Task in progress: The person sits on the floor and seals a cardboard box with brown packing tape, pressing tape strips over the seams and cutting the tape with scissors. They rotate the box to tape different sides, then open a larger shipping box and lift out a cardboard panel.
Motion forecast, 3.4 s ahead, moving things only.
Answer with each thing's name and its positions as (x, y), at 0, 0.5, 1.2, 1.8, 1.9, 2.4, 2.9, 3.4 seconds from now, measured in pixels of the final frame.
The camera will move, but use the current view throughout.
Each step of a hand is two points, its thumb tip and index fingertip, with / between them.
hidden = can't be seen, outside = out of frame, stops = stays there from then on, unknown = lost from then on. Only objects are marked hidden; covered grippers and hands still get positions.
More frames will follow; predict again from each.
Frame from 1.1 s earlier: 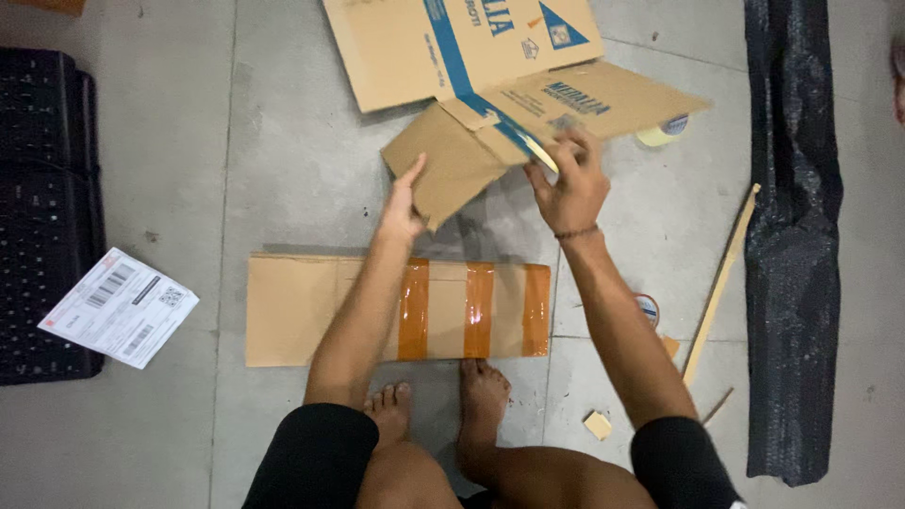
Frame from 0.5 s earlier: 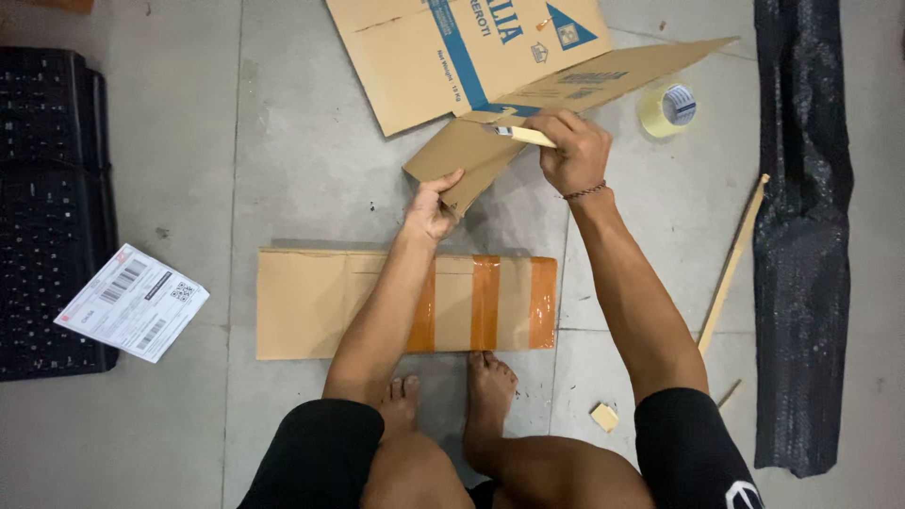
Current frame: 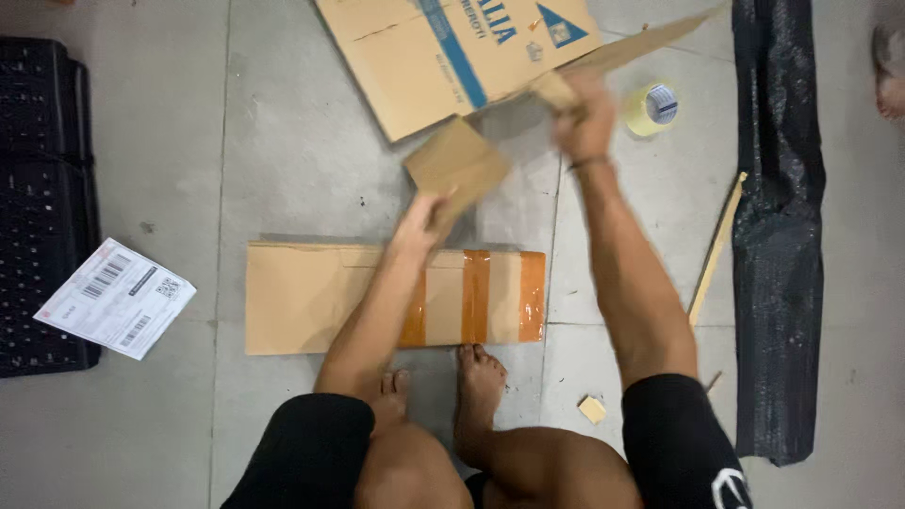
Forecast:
long cardboard box with brown tape strips: (394, 297) (394, 297) (394, 297) (392, 280) (388, 274) (393, 174) (570, 304) (568, 352)
plain rectangular cardboard panel: (457, 170) (388, 174) (381, 137) (551, 256) (545, 262) (491, 269) (765, 251) (689, 242)
flattened Medalia carton with blue print: (488, 57) (524, 64) (527, 50) stops
pale yellow utility knife: (559, 96) (570, 159) (447, 131) (597, 238) (586, 249) (528, 252) (847, 319) (812, 346)
left hand: (454, 173)/(459, 174) (399, 234)/(395, 211) (363, 265)/(361, 256) (273, 292)/(267, 295) (269, 275)/(261, 279) (270, 85)/(230, 57) (432, 324)/(430, 314) (443, 346)/(420, 199)
right hand: (562, 88)/(552, 79) (568, 145)/(568, 136) (439, 128)/(445, 100) (573, 231)/(556, 239) (565, 241)/(544, 243) (513, 246)/(490, 247) (805, 285)/(766, 239) (764, 298)/(726, 292)

